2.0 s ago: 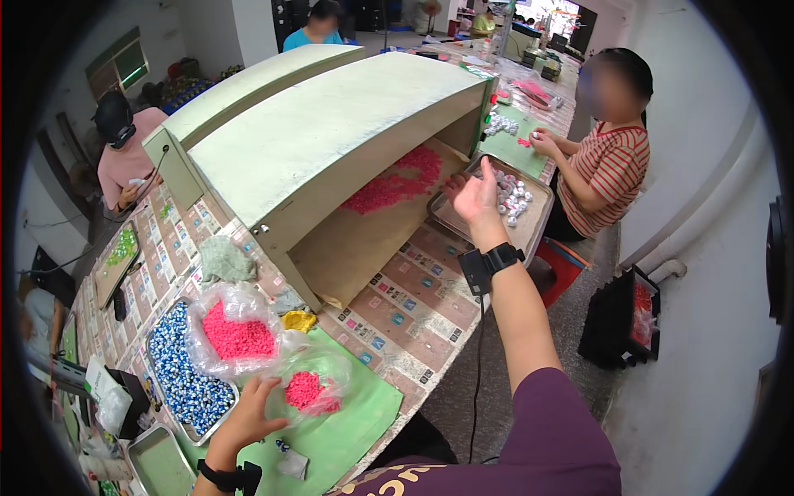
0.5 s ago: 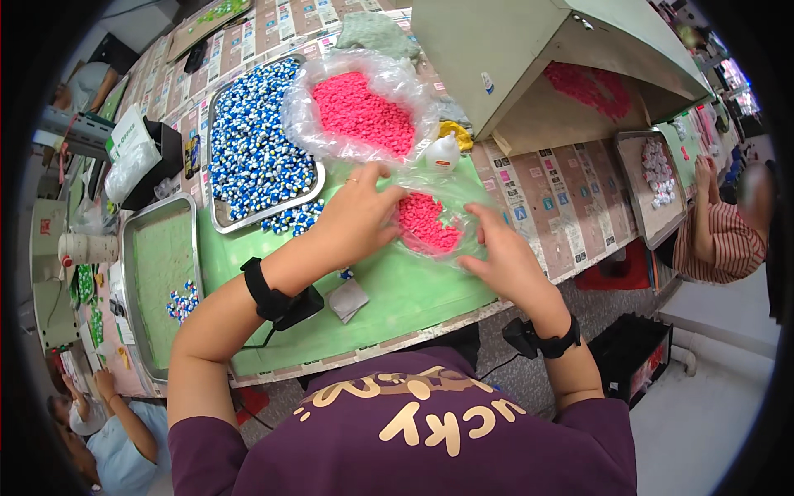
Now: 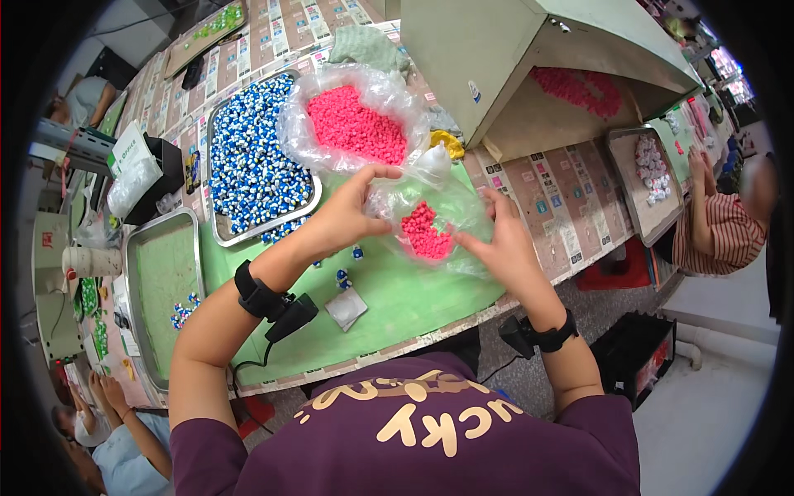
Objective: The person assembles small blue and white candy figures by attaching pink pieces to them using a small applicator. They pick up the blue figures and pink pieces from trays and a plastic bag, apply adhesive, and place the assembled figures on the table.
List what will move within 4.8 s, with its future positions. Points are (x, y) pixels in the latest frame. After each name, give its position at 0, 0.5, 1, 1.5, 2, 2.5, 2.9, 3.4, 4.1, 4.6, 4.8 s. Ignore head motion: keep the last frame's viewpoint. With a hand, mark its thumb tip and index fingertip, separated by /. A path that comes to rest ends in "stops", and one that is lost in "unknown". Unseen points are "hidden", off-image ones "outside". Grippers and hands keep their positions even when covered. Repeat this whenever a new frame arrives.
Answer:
left hand: (393, 229)/(399, 176) (400, 215)/(383, 179) (399, 227)/(405, 190) (406, 209)/(408, 195) (398, 212)/(412, 194) (387, 198)/(408, 185) (393, 195)/(405, 180) (434, 219)/(432, 201) (433, 216)/(438, 194) (436, 217)/(441, 202) (432, 219)/(439, 205)
right hand: (462, 232)/(488, 195) (456, 232)/(471, 211) (462, 226)/(465, 214) (464, 211)/(468, 202) (477, 206)/(480, 192) (461, 216)/(457, 203) (463, 198)/(460, 187) (450, 210)/(453, 188) (454, 206)/(457, 183) stops

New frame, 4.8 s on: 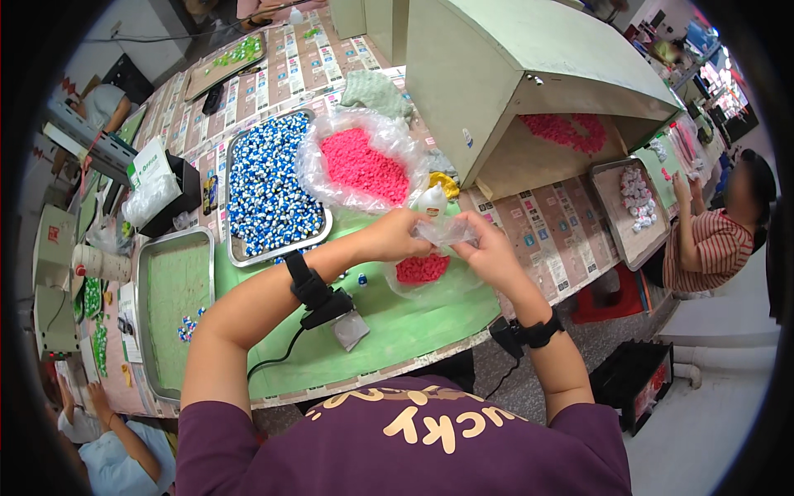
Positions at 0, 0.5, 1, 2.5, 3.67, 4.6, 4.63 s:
small clear plastic bag: (434, 255) (435, 255) (436, 255) (421, 246) (420, 230) (422, 214) (422, 214)
small heap of pink pieces: (422, 268) (419, 265) (420, 266) (415, 261) (420, 246) (408, 245) (408, 244)
left hand: (430, 251)/(436, 239) (431, 251)/(437, 239) (432, 254)/(437, 239) (399, 240)/(403, 215) (391, 230)/(385, 228) (389, 222)/(377, 215) (389, 222)/(378, 216)
right hand: (452, 242)/(453, 223) (454, 242)/(452, 224) (461, 243)/(453, 223) (459, 243)/(467, 214) (455, 231)/(453, 226) stops

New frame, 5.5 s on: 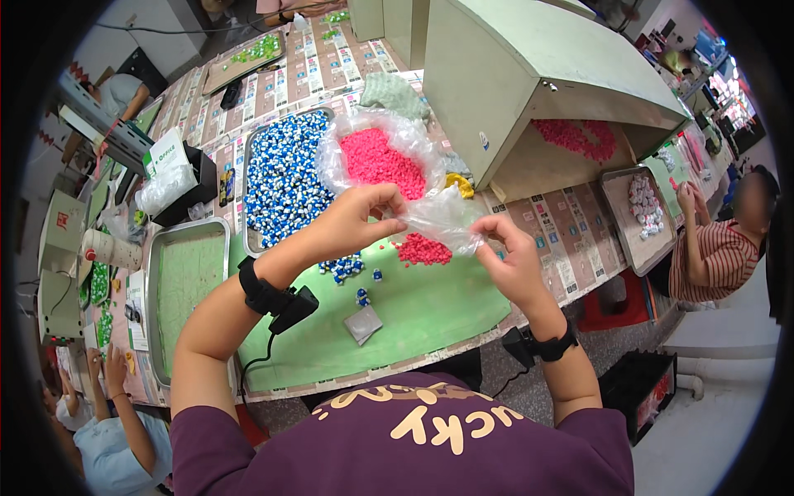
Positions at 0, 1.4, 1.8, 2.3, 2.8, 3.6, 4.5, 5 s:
small clear plastic bag: (440, 218) (438, 232) (422, 218) (374, 222) (371, 185) (450, 203) (317, 244) (293, 320)
left hand: (403, 229)/(398, 217) (403, 233)/(410, 215) (395, 212)/(399, 176) (364, 193)/(365, 165) (362, 173)/(366, 143) (281, 197)/(263, 139) (289, 181)/(332, 198) (364, 241)/(397, 264)
right hand: (477, 243)/(475, 231) (481, 249)/(477, 235) (476, 241)/(472, 219) (404, 229)/(399, 179) (430, 183)/(442, 165) (460, 179)/(473, 169) (414, 250)/(402, 244) (384, 259)/(378, 247)

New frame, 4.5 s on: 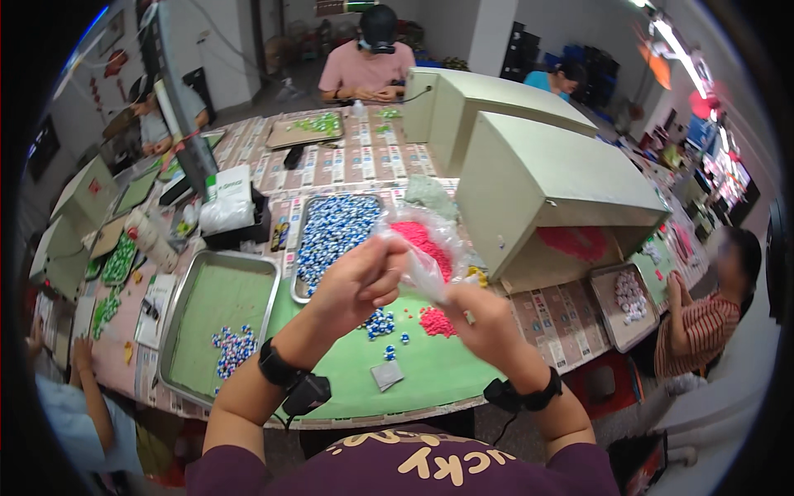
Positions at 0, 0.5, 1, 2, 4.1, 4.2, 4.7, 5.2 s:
small clear plastic bag: (424, 270) (404, 316) (408, 303) (395, 289) (225, 219) stops
left hand: (381, 240)/(407, 258) (416, 295)/(432, 320) (420, 320)/(419, 304) (409, 297)/(409, 286) (259, 204)/(253, 190) (258, 211)/(257, 193) (257, 313)/(267, 301) (372, 328)/(377, 322)
right hand: (450, 307)/(444, 299) (424, 313)/(422, 303) (429, 298)/(431, 289) (422, 299)/(423, 284) (495, 291)/(496, 284) (495, 294)/(497, 288) (519, 278)/(519, 272) (471, 321)/(472, 318)

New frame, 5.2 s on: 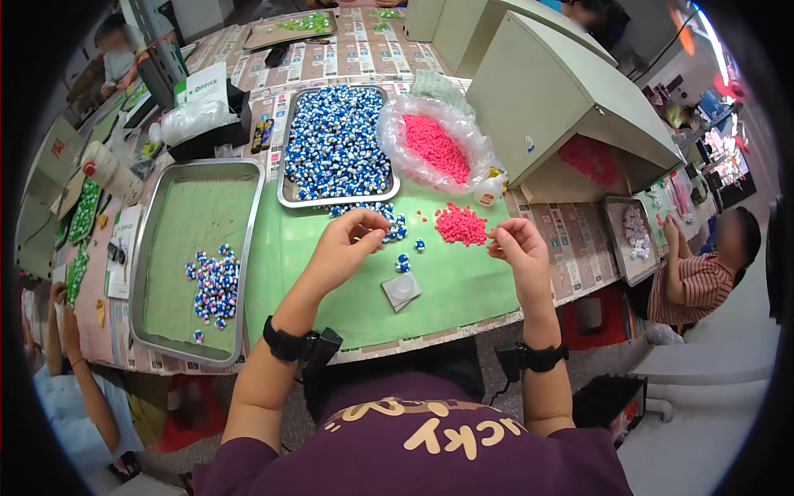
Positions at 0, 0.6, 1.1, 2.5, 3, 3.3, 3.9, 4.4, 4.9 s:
left hand: (382, 234)/(387, 226) (386, 280)/(407, 270) (389, 269)/(394, 261) (333, 167)/(341, 153) (318, 126)/(330, 116) (357, 183)/(370, 173) (295, 149)/(296, 135) (302, 160)/(305, 147) (324, 208)/(334, 201)
right hand: (499, 230)/(498, 226) (489, 234)/(490, 215) (464, 242)/(468, 206) (419, 223)/(415, 208) (324, 312)/(329, 277) (320, 321)/(330, 285) (313, 321)/(327, 281) (338, 326)/(340, 280) (467, 209)/(467, 207)

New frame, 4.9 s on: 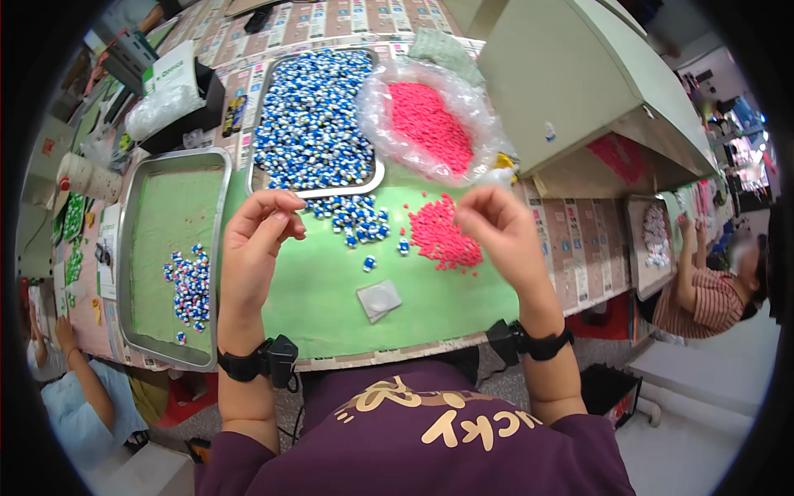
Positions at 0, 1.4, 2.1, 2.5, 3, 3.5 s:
left hand: (285, 214)/(295, 206) (346, 263)/(374, 232) (304, 225)/(314, 202) (310, 231)/(320, 210) (302, 224)/(312, 206) (347, 247)/(361, 241)
right hand: (461, 212)/(461, 209) (528, 186)/(528, 178) (443, 264)/(444, 257) (444, 266)/(447, 263) (442, 264)/(440, 263) (430, 254)/(431, 249)

